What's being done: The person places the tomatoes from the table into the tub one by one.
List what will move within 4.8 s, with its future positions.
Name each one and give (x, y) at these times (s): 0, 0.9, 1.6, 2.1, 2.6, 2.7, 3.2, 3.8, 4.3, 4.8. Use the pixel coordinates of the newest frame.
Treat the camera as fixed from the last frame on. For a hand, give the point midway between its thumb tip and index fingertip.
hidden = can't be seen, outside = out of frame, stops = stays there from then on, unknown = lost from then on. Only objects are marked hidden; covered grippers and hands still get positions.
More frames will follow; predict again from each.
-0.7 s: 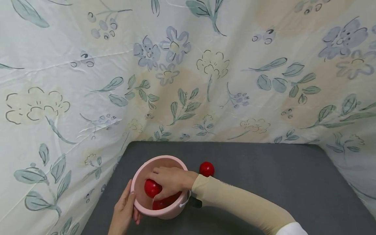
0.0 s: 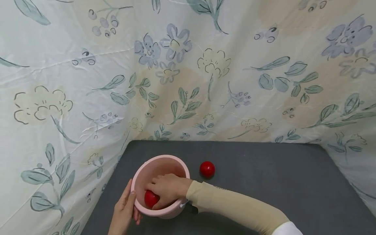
red tomato: (152, 198) (155, 192) stops
red tomato: (207, 170) (207, 170) (207, 170) (207, 170) (207, 170) (207, 170) (206, 171) (206, 171) (207, 165) (206, 151)
right hand: (150, 202) (151, 198) (160, 163) (188, 142) (196, 157) (197, 161) (201, 172) (202, 172) (204, 167) (202, 153)

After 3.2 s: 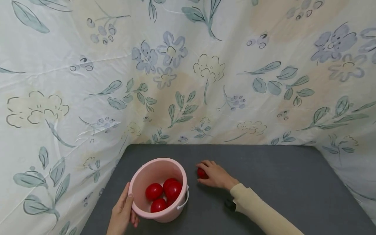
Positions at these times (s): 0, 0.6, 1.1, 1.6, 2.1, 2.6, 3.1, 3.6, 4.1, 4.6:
red tomato: (203, 172) (203, 173) (204, 167) (202, 153) (199, 133) (179, 141) (161, 168) (161, 186) (164, 193) (162, 196)
right hand: (198, 174) (199, 174) (201, 169) (199, 155) (195, 136) (175, 145) (156, 172) (156, 190) (161, 198) (157, 201)

